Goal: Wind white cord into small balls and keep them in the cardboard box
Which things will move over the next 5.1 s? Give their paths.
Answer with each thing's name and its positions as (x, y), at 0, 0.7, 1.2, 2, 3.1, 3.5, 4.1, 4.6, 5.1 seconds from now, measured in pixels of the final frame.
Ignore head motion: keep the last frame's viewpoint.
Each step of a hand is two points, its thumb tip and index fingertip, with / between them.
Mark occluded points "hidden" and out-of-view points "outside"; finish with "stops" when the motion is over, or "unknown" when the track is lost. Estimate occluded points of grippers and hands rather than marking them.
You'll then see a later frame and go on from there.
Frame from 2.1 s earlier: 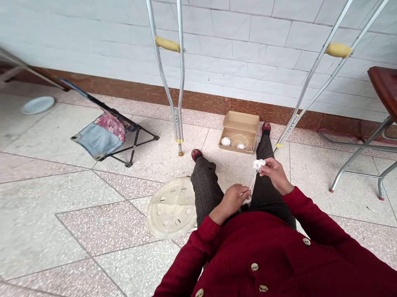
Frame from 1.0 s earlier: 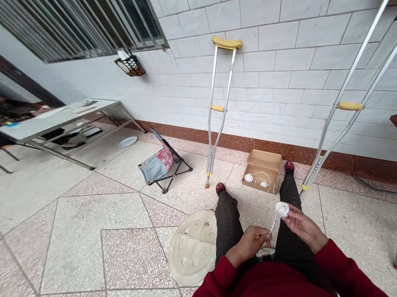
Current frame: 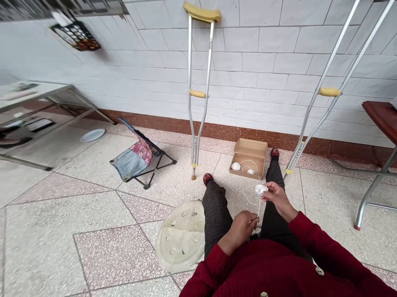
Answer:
white cord ball: (261, 191) (261, 193) (259, 222) (259, 196) (266, 199) (274, 188) (262, 212) (268, 199) (257, 211)
left hand: (258, 219)/(256, 230) (259, 217)/(258, 228) (255, 211)/(251, 221) (257, 222)/(255, 233) (250, 210)/(252, 214) (254, 225)/(252, 227) (253, 218)/(254, 204) (249, 229)/(250, 217) (264, 218)/(269, 226)
right hand: (262, 195)/(264, 189) (264, 196)/(265, 192) (262, 228)/(259, 218) (262, 199)/(261, 194) (269, 202)/(268, 196) (277, 193)/(276, 188) (266, 214)/(264, 207) (271, 203)/(268, 196) (260, 215)/(258, 209)

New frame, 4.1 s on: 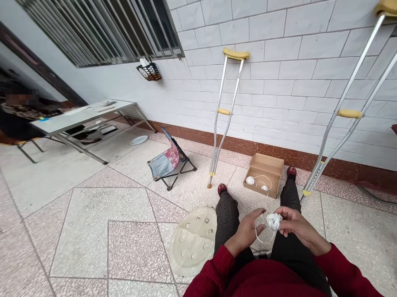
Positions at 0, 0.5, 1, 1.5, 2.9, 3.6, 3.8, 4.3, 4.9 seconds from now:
white cord ball: (274, 221) (280, 209) (269, 220) (271, 210) (271, 230) (271, 211) (272, 211) (277, 205) (279, 198)
left hand: (264, 228)/(266, 214) (259, 240)/(262, 229) (275, 227)/(280, 237) (273, 235)/(272, 246) (270, 224)/(268, 231) (261, 205)/(263, 199) (273, 213)/(276, 210) (262, 199)/(263, 197) (262, 196)/(263, 189)
right hand: (277, 223)/(276, 217) (283, 214)/(281, 207) (272, 224)/(269, 218) (273, 214)/(273, 209) (274, 237)/(271, 227) (274, 215)/(274, 209) (275, 215)/(273, 210) (280, 209)/(277, 203) (283, 203)/(281, 197)

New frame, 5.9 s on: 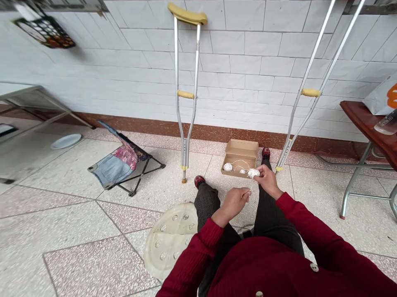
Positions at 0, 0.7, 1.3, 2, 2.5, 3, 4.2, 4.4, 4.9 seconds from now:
white cord ball: (254, 173) (259, 169) (272, 158) (258, 165) (252, 183) (260, 178) (259, 190) (259, 180) (259, 193)
left hand: (249, 191)/(248, 201) (242, 179)/(246, 183) (228, 181)/(230, 180) (253, 184)/(256, 193) (246, 188)/(244, 198) (256, 207)/(252, 218) (253, 201)/(251, 213) (256, 212)/(252, 224) (254, 205)/(252, 216)
right hand: (254, 177)/(256, 173) (261, 173)/(258, 167) (274, 160)/(273, 153) (260, 168)/(258, 162) (252, 187)/(250, 180) (260, 182)/(262, 178) (261, 193)/(260, 189) (259, 186)/(262, 181) (262, 198)/(259, 191)

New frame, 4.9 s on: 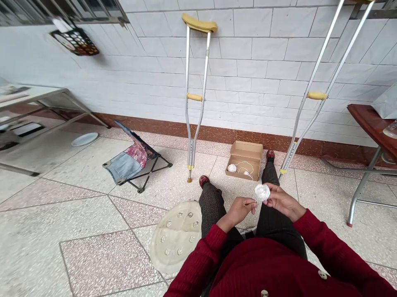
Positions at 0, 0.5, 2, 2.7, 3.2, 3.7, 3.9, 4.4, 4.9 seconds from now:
white cord ball: (262, 192) (256, 207) (275, 173) (258, 175) (262, 171) (262, 182) (260, 183) (272, 166) (256, 204)
left hand: (257, 204)/(255, 215) (255, 204)/(252, 211) (231, 191)/(234, 189) (254, 180)/(257, 186) (255, 199)/(251, 210) (255, 199)/(254, 209) (257, 205)/(253, 215) (252, 210)/(252, 219) (247, 183)/(245, 194)
right hand: (265, 197)/(262, 190) (258, 210)/(256, 202) (277, 177)/(272, 166) (259, 178)/(260, 173) (262, 177)/(264, 172) (263, 185)/(262, 181) (260, 187)/(263, 182) (272, 169)/(275, 165) (260, 209)/(258, 201)

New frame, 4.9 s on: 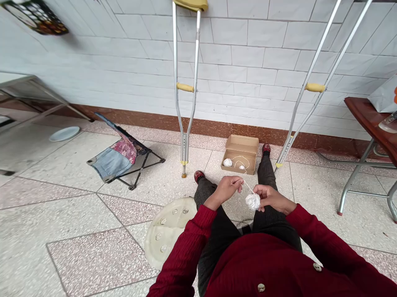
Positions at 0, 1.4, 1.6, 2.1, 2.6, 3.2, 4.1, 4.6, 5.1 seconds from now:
white cord ball: (252, 201) (258, 181) (250, 202) (260, 183) (250, 213) (249, 196) (247, 166) (256, 158) (245, 192)
left hand: (243, 180)/(241, 191) (256, 208)/(251, 220) (249, 195)/(245, 204) (253, 205)/(250, 218) (246, 201)/(241, 211) (242, 195)/(244, 204) (239, 170)/(242, 161) (250, 192)/(247, 204) (240, 178)/(239, 187)
right hand: (257, 206)/(255, 198) (258, 186)/(261, 180) (251, 208)/(250, 198) (261, 186)/(262, 183) (254, 219)/(251, 209) (252, 200)/(245, 189) (248, 169)/(246, 160) (257, 162)/(256, 153) (249, 199)/(243, 185)

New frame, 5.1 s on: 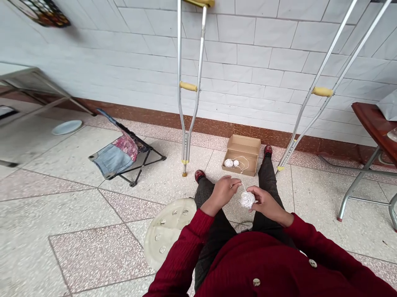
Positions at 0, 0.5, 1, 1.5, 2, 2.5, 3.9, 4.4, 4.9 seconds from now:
white cord ball: (247, 200) (258, 174) (257, 191) (253, 214) (262, 177) (254, 203) (257, 189) (260, 193) (247, 219)
left hand: (242, 185)/(241, 193) (251, 208)/(247, 220) (251, 204)/(249, 215) (245, 202)/(244, 209) (255, 216)/(250, 226) (248, 195)/(247, 205) (252, 210)/(248, 222) (250, 203)/(247, 215) (244, 200)/(242, 211)
right hand: (251, 206)/(246, 192) (259, 180)/(259, 172) (259, 197)/(257, 185) (257, 218)/(251, 208) (263, 184)/(262, 175) (256, 212)/(252, 200) (258, 194)/(258, 186) (261, 200)/(258, 188) (254, 224)/(248, 212)

